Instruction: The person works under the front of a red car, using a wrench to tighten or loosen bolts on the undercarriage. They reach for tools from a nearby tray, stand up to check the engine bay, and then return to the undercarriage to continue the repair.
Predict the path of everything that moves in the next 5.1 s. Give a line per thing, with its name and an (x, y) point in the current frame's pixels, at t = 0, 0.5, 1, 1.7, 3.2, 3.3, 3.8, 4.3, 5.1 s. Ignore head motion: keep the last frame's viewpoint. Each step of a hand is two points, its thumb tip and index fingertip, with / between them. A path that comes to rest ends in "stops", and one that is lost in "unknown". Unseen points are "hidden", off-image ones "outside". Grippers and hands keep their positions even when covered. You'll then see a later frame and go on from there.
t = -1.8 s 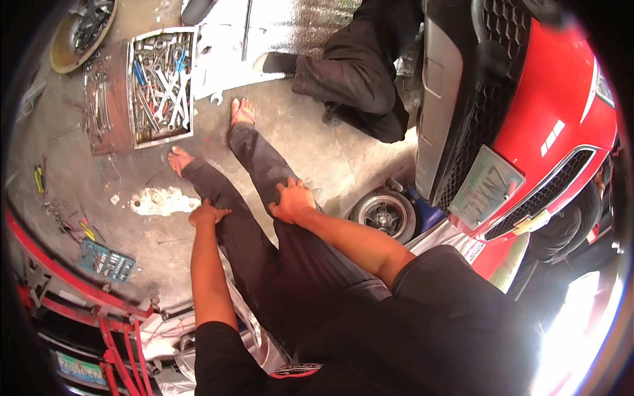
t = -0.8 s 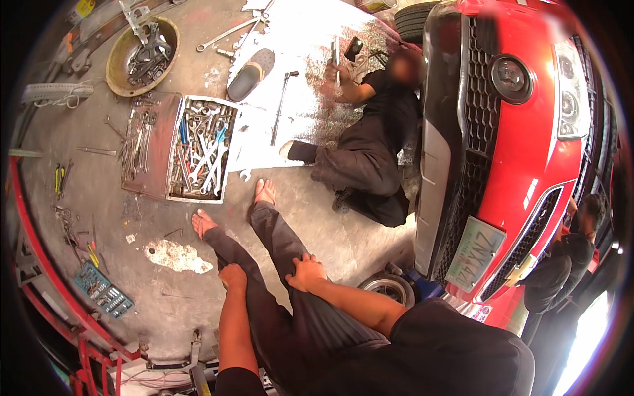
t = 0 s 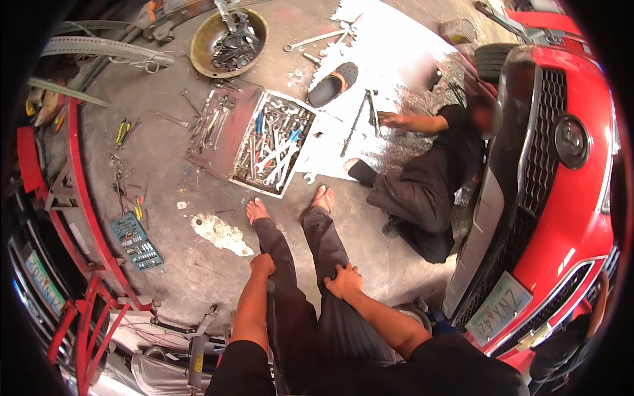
left hand: (269, 266)/(268, 263) (279, 267)/(274, 264) (314, 298)/(300, 281) (307, 300)/(292, 288) (288, 291)/(284, 284) (289, 291)/(285, 284) (291, 292)/(283, 277) (254, 305)/(254, 299) (206, 317)/(207, 311)
right hand: (328, 280)/(339, 269) (333, 274)/(343, 265) (336, 274)/(345, 266) (334, 273)/(345, 262) (330, 261)/(343, 250) (331, 261)/(344, 250) (337, 273)/(341, 256) (329, 268)/(329, 256) (333, 260)/(339, 247)

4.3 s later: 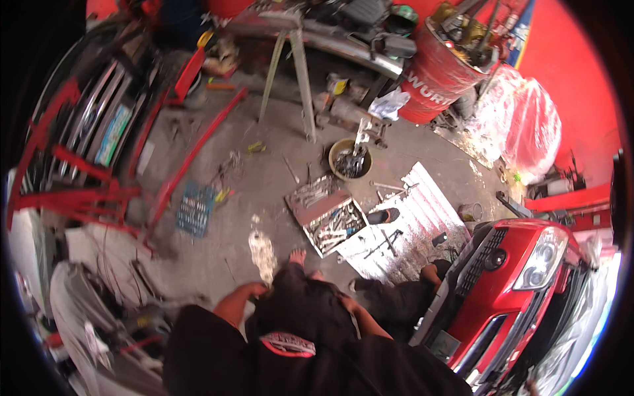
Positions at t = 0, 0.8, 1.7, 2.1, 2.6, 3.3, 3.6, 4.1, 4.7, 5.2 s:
left hand: (269, 292)/(267, 291) (240, 271)/(238, 271) (216, 203)/(216, 204) (272, 225)/(272, 223) (288, 239)/(283, 234) (321, 239)/(316, 234) (308, 235)/(302, 231) (313, 234)/(308, 230) (321, 226)/(313, 225) (334, 221)/(326, 219)
right hand: (333, 295)/(333, 293) (347, 282)/(349, 283) (301, 275)/(301, 276) (311, 314)/(308, 312) (330, 316)/(327, 314) (310, 337)/(306, 335) (305, 330)/(301, 327) (305, 332)/(302, 329) (304, 304)/(309, 305) (331, 301)/(335, 301)

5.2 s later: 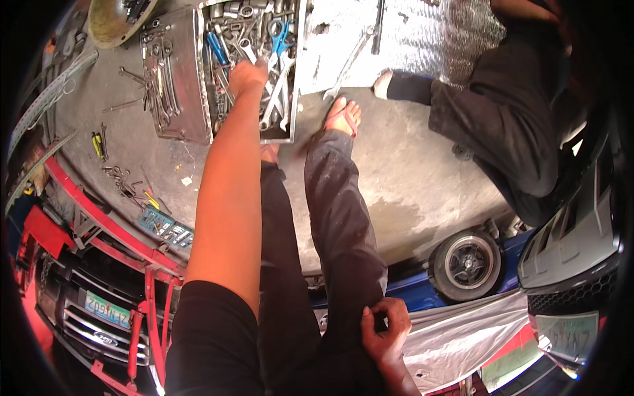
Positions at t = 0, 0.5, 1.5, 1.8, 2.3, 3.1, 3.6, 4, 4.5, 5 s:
long silver wrench: (260, 69) (170, 75) (583, 75) (575, 64) hidden hidden hidden hidden hidden hidden
left hand: (263, 58)/(251, 67) (146, 64)/(150, 73) (345, 270)/(338, 259) (315, 283)/(311, 274) (301, 255)/(286, 241) (236, 271)/(236, 258) (181, 242)/(184, 227) (515, 231)/(495, 206) (439, 322)/(429, 300) (384, 301)/(368, 282)
right hand: (368, 309)/(376, 307) (333, 195)/(339, 175) (555, 83)/(547, 90) (559, 67)/(555, 77) (476, 116)/(495, 101) (333, 329)/(358, 296) outside/(404, 363) (493, 352)/(505, 330) (500, 302)/(504, 289) (483, 292)/(484, 279)

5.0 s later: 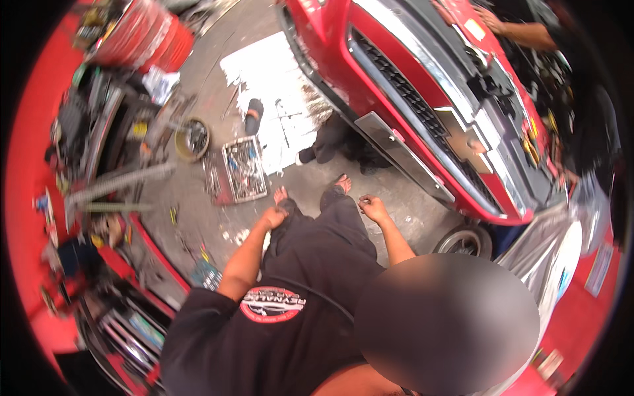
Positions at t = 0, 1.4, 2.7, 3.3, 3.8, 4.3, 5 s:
left hand: (285, 214)/(283, 214) (458, 56)/(461, 50) (457, 55)/(457, 48) (463, 56)/(461, 47) (449, 70)/(449, 68) (246, 246)/(242, 245) (288, 197)/(274, 189)
right hand: (358, 205)/(359, 201) (539, 174)/(543, 170) (535, 176)/(539, 172) (539, 173)/(540, 170) (476, 191)/(482, 178) (369, 229)/(373, 228) (305, 184)/(311, 181)

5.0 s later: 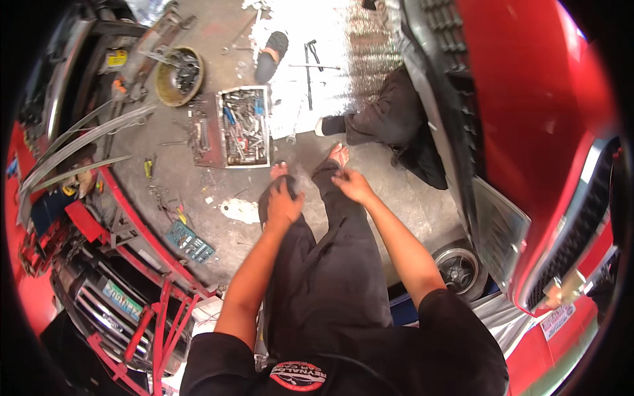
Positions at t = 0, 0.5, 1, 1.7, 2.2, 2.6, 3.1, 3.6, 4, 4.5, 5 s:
long black breaker bar: (308, 77) (310, 74) (312, 72) (309, 77) (336, 154) (364, 164) (341, 162) (333, 122) (353, 48) (341, 59) (317, 105)
short dark socket extension: (316, 57) (316, 57) (316, 57) (316, 57) (316, 57) (316, 57) (313, 62) (293, 66) stops
silver metal pipe: (314, 66) (314, 66) (314, 66) (314, 66) (314, 66) (314, 66) (314, 66) (314, 66) (314, 66) (321, 41) (299, 54)
left hand: (303, 191)/(283, 172) (300, 100)/(294, 95) (305, 101)/(299, 98) (306, 100)/(298, 96) (304, 97)/(296, 93) (308, 91)/(301, 86) (323, 76)/(317, 67) (304, 71)/(294, 67) (306, 77)/(299, 71) (306, 77)/(299, 72) (307, 74)/(293, 68)
right hand: (332, 180)/(340, 173) (307, 97)/(315, 95) (309, 91)/(314, 94) (315, 92)/(318, 90) (343, 210)/(353, 203) (350, 212)/(364, 211) (337, 218)/(352, 213) (350, 161)/(357, 154) (358, 60)/(362, 59) (354, 72)/(355, 73) (343, 136)/(346, 123)

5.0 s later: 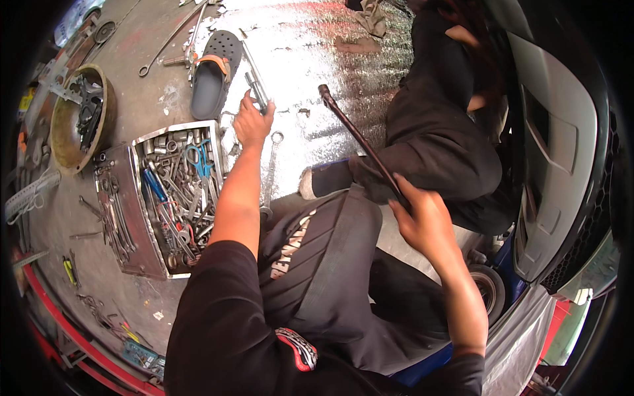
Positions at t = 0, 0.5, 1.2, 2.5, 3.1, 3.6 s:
long black breaker bar: (365, 146) (406, 214) (404, 210) (489, 230) (496, 245) (480, 255)
short dark socket extension: (256, 92) (261, 92) (188, 212) hidden hidden hidden
silver metal pipe: (256, 72) (245, 61) (199, 164) (203, 199) hidden hidden
left hand: (272, 102)/(248, 94) (263, 92)/(254, 94) (205, 214)/(196, 210) (219, 227)/(211, 217) (206, 217)/(190, 208) (299, 187)/(297, 171)
right hand: (398, 204)/(398, 177) (420, 288)/(429, 267) (426, 283)/(435, 258) (454, 305)/(468, 287) (453, 316)/(467, 302) (441, 317)/(452, 304)

